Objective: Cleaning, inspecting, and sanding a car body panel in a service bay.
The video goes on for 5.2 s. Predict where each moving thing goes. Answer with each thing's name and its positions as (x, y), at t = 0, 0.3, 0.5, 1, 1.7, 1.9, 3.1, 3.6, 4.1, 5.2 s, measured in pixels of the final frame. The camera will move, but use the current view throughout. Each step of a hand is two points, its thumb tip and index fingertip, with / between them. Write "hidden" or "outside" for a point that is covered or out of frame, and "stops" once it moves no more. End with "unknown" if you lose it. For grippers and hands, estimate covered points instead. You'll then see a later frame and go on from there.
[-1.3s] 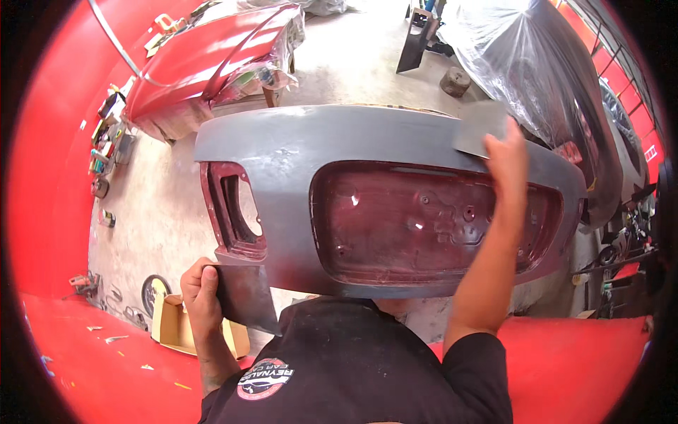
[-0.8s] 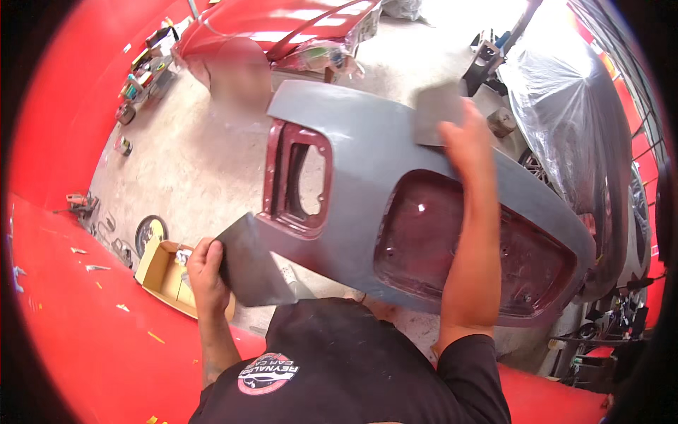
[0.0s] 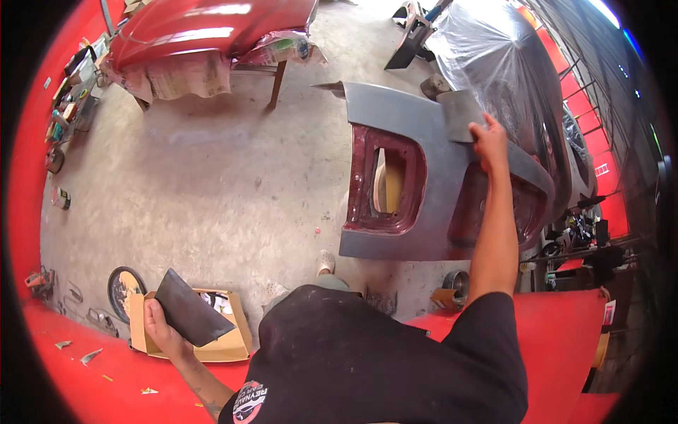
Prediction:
dark gray sandpaper sheet: (191, 311) (192, 301) (195, 270) (179, 263) (143, 216) (94, 208) (87, 145) (73, 131) (73, 131) hidden
gray sandpaper sheet: (462, 114) (457, 119) (384, 121) (193, 235) (115, 185) (120, 191) (82, 140) (69, 131) (69, 131) hidden
left hand: (150, 298)/(161, 308) (155, 301)/(162, 296) (174, 286)/(169, 274) (178, 295)/(176, 283) (120, 210)/(121, 208) (69, 213)/(71, 209) (89, 248)/(93, 253) (55, 206)/(59, 211) (76, 183)/(82, 183) (151, 162)/(162, 159)
right hand: (477, 125)/(483, 115) (469, 130)/(476, 122) (407, 133)/(414, 120) (207, 243)/(203, 235) (110, 181)/(111, 198) (115, 190)/(120, 201) (86, 143)/(88, 142) (75, 136)/(79, 136) (91, 157)/(92, 157) (124, 293)/(128, 301)

